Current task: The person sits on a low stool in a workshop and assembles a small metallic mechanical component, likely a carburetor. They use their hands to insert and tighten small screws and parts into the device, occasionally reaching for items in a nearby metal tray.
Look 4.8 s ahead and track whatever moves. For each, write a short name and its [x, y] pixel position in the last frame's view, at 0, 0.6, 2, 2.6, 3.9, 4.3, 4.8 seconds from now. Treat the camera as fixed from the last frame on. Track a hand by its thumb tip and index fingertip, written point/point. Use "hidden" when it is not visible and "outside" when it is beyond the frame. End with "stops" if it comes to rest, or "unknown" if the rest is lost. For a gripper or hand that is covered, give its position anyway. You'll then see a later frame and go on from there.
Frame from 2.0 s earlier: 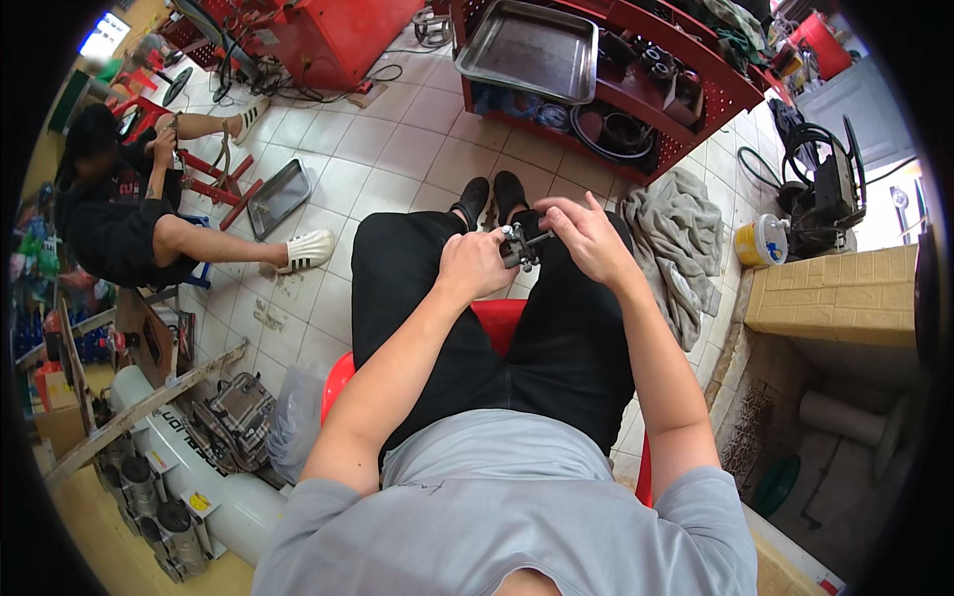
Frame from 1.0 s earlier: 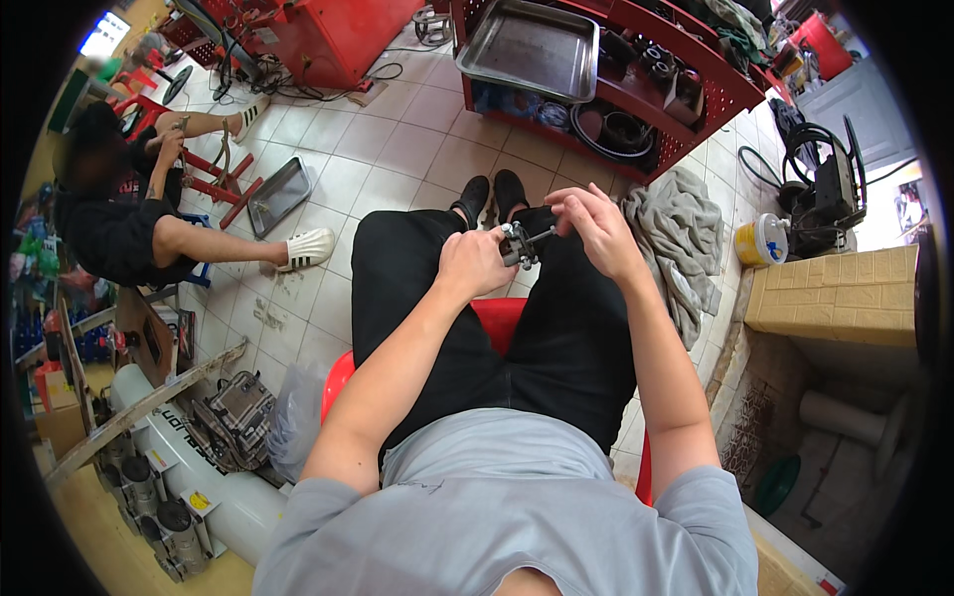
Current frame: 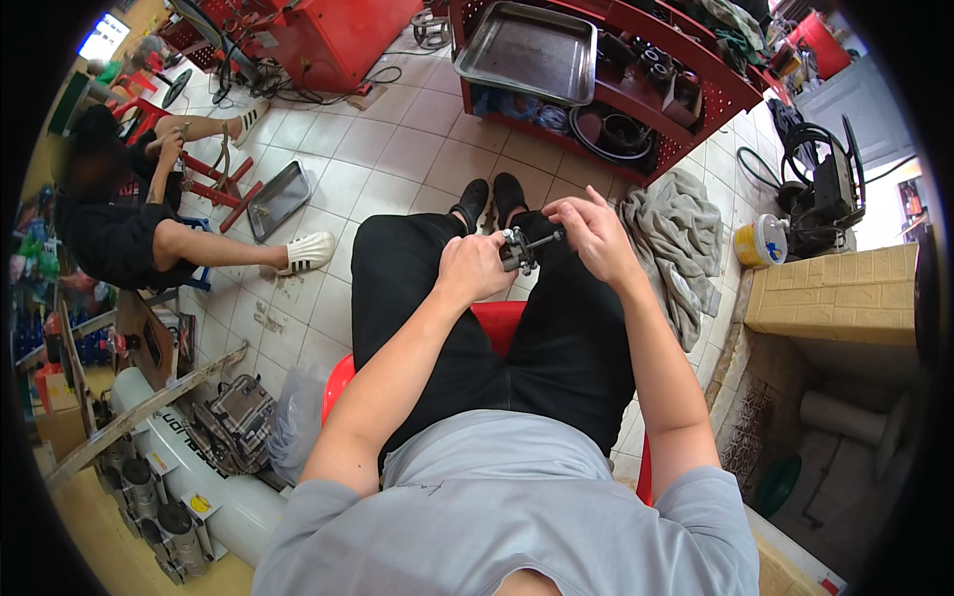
metal ring hub assembly with sprocket and central rod: [516, 250] [498, 246] [485, 248] stops
small metal nut: [558, 235] [545, 223] hidden [540, 225] [546, 231] [545, 226] hidden
silver hex bolt: hidden [481, 234] [451, 243] stops
left hand: [515, 268]/[500, 250] [497, 269]/[490, 249] [479, 272]/[475, 242] stops
right hand: [562, 205]/[548, 209] [552, 204]/[559, 213] [533, 247]/[535, 215] [537, 238]/[546, 216] [539, 246]/[544, 225] [551, 240]/[537, 206] [548, 240]/[538, 219]

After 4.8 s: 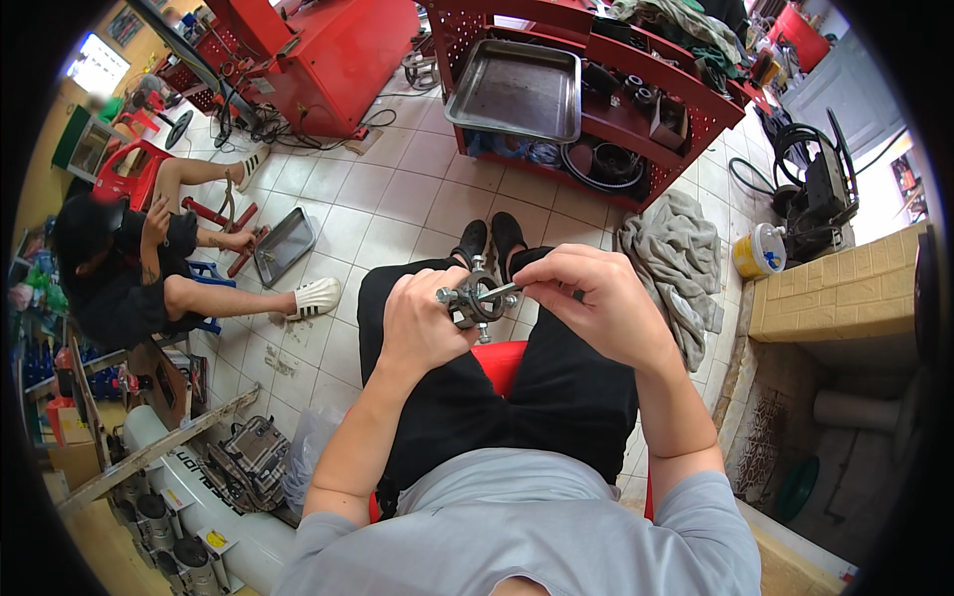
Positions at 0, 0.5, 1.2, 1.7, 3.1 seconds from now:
metal ring hub assembly with sprocket and central rod: [479, 299] [480, 304] [472, 204] [469, 210] [486, 306]
small metal nut: hidden hidden [505, 158] [479, 116] hidden
silver hex bolt: [508, 301] [513, 316] [504, 208] [499, 208] [513, 303]
silver hex bolt: [446, 295] [446, 293] [443, 203] [442, 209] [452, 305]
left hand: [472, 318]/[467, 290] [477, 327]/[474, 302] [494, 214]/[492, 212] [488, 217]/[488, 208] [500, 322]/[494, 307]
right hand: [536, 294]/[525, 275] [544, 292]/[532, 272] [503, 161]/[497, 152] [476, 117]/[484, 114] [513, 307]/[516, 313]

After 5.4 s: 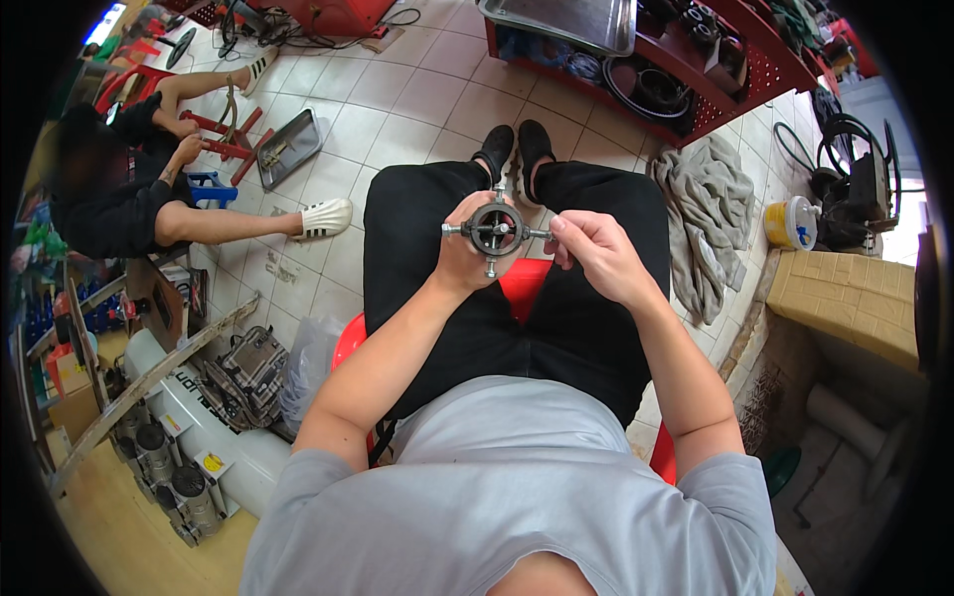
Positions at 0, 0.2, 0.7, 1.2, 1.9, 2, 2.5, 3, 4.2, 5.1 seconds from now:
right hand: [543, 245]/[548, 235] [545, 247]/[547, 219] [546, 232]/[550, 238] [547, 242]/[547, 227] [544, 243]/[544, 221] [545, 246]/[544, 222] [547, 239]/[552, 229] [547, 237]/[552, 218] [550, 228]/[554, 234] [555, 208]/[563, 252]

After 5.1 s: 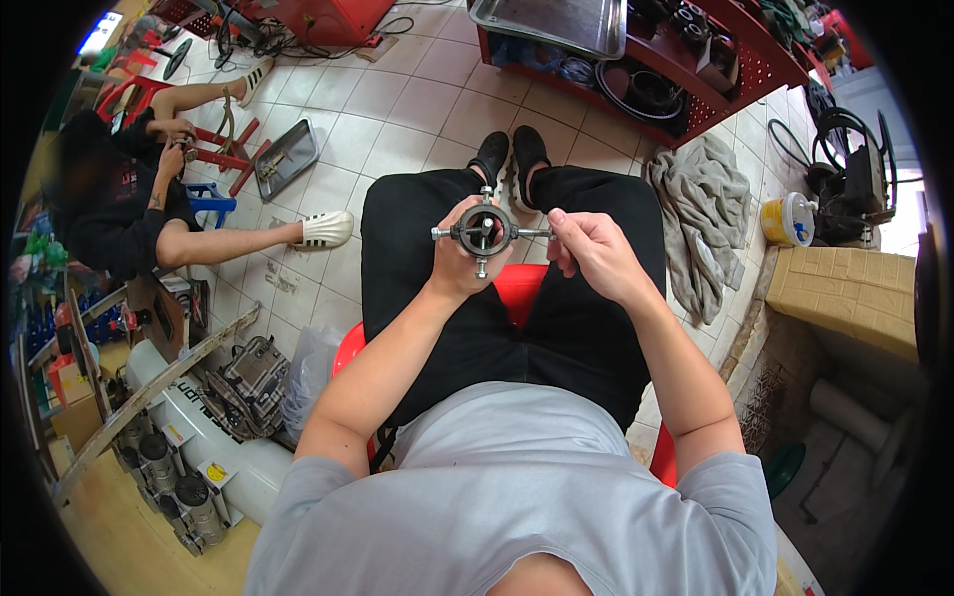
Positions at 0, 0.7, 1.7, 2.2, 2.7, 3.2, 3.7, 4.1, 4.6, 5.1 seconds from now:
silver hex bolt: [441, 232] [439, 228] [437, 222] [438, 221] [437, 219] [442, 219] [440, 217] stops
right hand: [548, 213]/[557, 257] [540, 236]/[539, 220] [545, 221]/[539, 218] [543, 230]/[548, 219] [542, 221]/[537, 221] [546, 223]/[546, 219] [546, 220]/[547, 216] [543, 222]/[542, 222] [545, 225]/[544, 218] [549, 230]/[549, 217]

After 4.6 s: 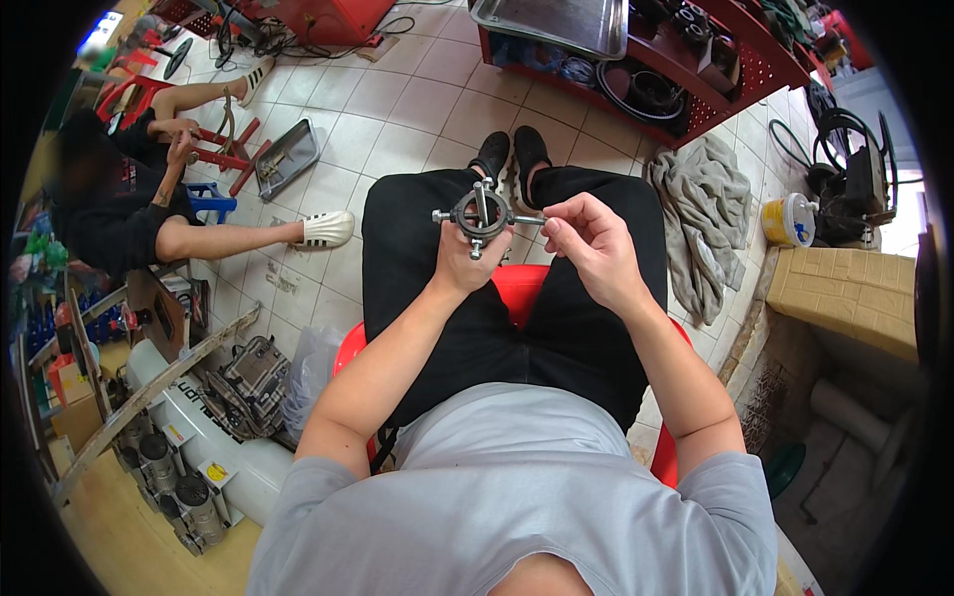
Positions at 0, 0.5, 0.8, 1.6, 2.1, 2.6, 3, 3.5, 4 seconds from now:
silver hex bolt: [534, 221] [536, 222] [534, 221] [531, 217] [541, 233] [554, 221] [550, 233] [536, 223] [534, 171]
silver hex bolt: [441, 216] [445, 210] [444, 211] [444, 210] [446, 200] [449, 201] [450, 199] [455, 200] [449, 188]
left hand: [507, 226]/[504, 215] [502, 230]/[503, 211] [500, 230]/[503, 211] [503, 227]/[504, 212] [504, 217]/[508, 220] [509, 217]/[511, 222] [510, 216]/[511, 223] [513, 216]/[514, 221] [506, 194]/[511, 195]
right hand: [547, 225]/[546, 218] [551, 231]/[551, 218] [551, 217]/[545, 229] [550, 226]/[548, 215] [551, 228]/[546, 215] [542, 234]/[524, 222] [559, 212]/[527, 212] [539, 230]/[528, 208] [533, 185]/[524, 172]

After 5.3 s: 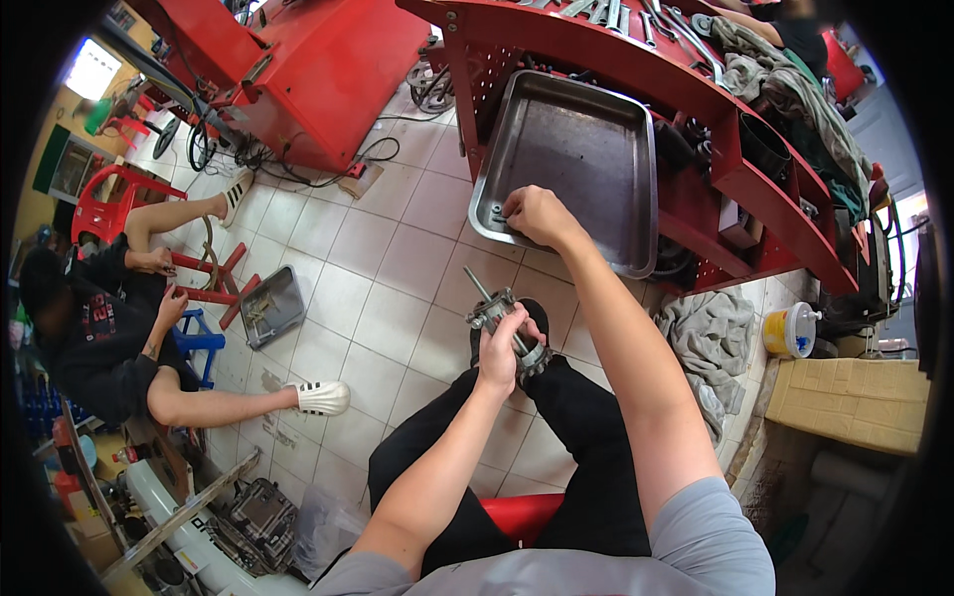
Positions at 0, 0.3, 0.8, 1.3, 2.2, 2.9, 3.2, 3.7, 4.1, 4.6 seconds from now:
metal ring hub assembly with sprocket and central rod: [498, 316] [501, 316] [518, 346] [562, 503] [547, 493] [542, 505] [545, 506] [544, 491] stops
silver hex bolt: hidden hidden [484, 337] [524, 496] [513, 489] [507, 502] [510, 502] [516, 487] stops
left hand: [517, 309]/[524, 313] [518, 304]/[525, 308] [541, 345]/[547, 344] [558, 538]/[549, 492] unknown
right hand: [517, 217]/[509, 212] [539, 212]/[548, 209] [540, 352]/[553, 328] [538, 530]/[539, 495] [532, 523]/[532, 481] [525, 537]/[525, 502] [535, 526]/[535, 492] [532, 512]/[534, 484] [533, 515]/[541, 480] [544, 509]/[547, 475]

